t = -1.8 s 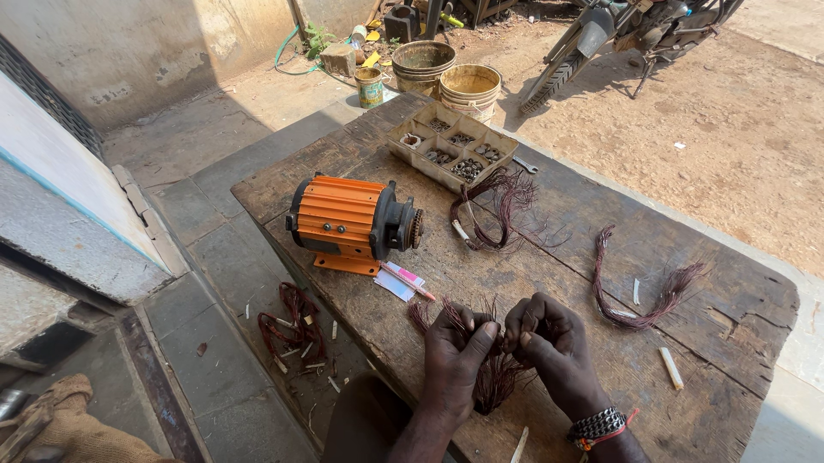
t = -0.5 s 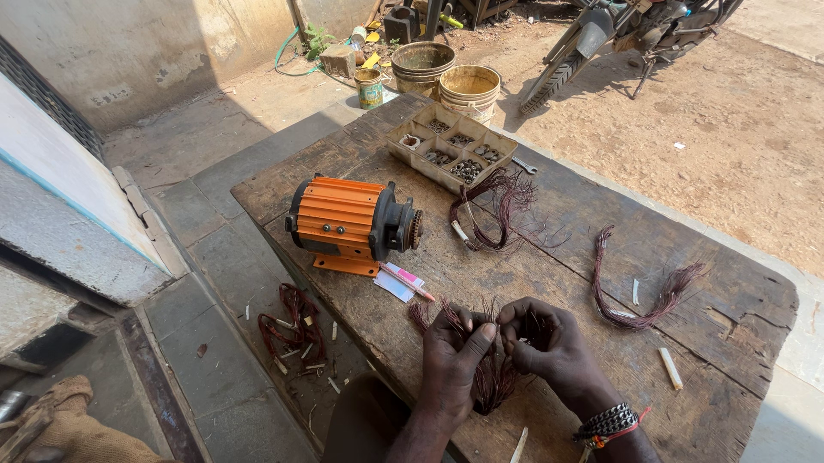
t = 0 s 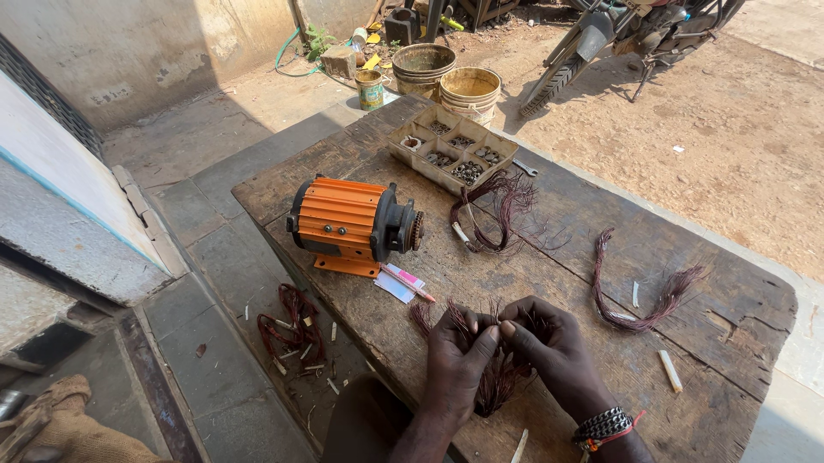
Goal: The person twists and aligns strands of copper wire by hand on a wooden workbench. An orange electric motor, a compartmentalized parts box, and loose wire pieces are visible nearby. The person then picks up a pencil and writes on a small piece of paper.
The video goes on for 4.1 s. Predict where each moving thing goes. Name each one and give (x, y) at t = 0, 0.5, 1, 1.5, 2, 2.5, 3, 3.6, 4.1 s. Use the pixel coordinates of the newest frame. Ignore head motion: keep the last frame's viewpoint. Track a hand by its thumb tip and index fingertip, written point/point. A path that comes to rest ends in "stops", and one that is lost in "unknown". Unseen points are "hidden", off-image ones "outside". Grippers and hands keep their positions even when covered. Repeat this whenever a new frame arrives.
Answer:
right hand: (507, 330)/(506, 326) (508, 324)/(504, 318) (514, 327)/(510, 320) (506, 327)/(507, 330) (504, 329)/(506, 323) (506, 325)/(508, 299) (504, 325)/(507, 304) (501, 334)/(505, 309) (508, 335)/(499, 302)

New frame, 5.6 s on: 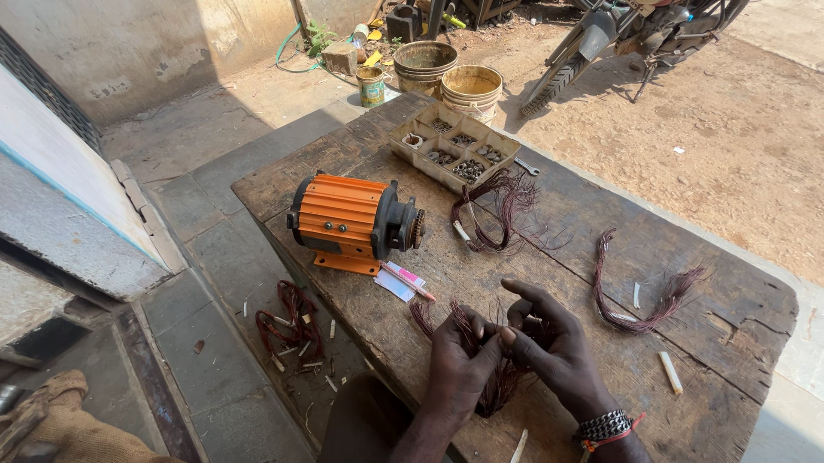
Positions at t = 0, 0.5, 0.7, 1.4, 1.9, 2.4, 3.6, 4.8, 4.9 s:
left hand: (504, 334)/(486, 336) (505, 331)/(485, 335) (504, 331)/(485, 334) (508, 335)/(488, 335) (511, 334)/(490, 334) (489, 320)/(480, 315) (503, 332)/(502, 326) (514, 329)/(515, 328) (511, 329)/(514, 331)
right hand: (506, 337)/(508, 290) (504, 330)/(514, 313) (505, 333)/(503, 294) (503, 329)/(514, 313) (503, 335)/(514, 329) (532, 304)/(541, 310) (525, 322)/(503, 322) (523, 317)/(519, 318) (534, 314)/(526, 317)

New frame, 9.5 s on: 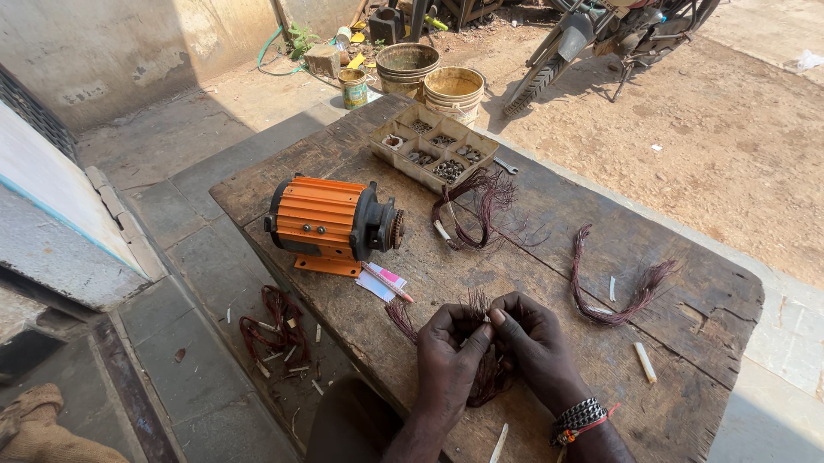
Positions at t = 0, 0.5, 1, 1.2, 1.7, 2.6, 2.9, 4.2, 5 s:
right hand: (495, 313)/(490, 317) (494, 315)/(489, 313) (504, 307)/(501, 306) (495, 315)/(491, 303) (504, 308)/(502, 310) (496, 314)/(491, 319) (511, 299)/(501, 305) (486, 321)/(508, 320) (485, 327)/(490, 293)

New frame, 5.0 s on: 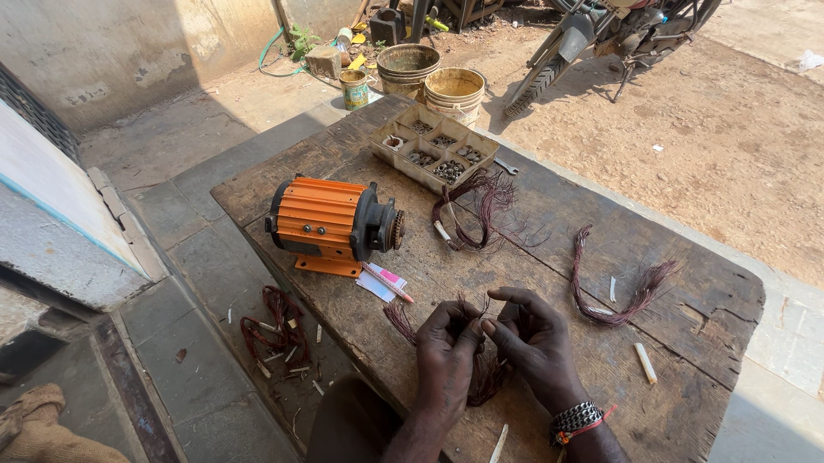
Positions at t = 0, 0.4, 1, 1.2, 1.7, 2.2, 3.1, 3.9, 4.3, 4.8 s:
right hand: (486, 327)/(491, 293) (488, 321)/(500, 300) (486, 326)/(490, 294) (486, 325)/(490, 294) (486, 325)/(489, 295) (483, 334)/(489, 308) (498, 313)/(500, 316) (498, 320)/(495, 292) (494, 321)/(494, 288) (489, 328)/(494, 285)

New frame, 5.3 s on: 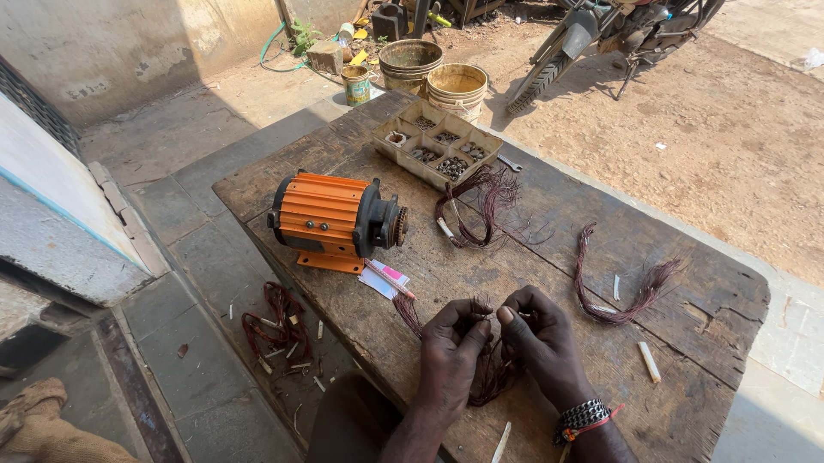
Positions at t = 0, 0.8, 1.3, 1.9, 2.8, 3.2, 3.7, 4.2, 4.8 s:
right hand: (503, 313)/(507, 320) (502, 322)/(504, 311) (491, 322)/(493, 298) (486, 326)/(501, 310) (487, 326)/(492, 311) (486, 327)/(490, 295) stops

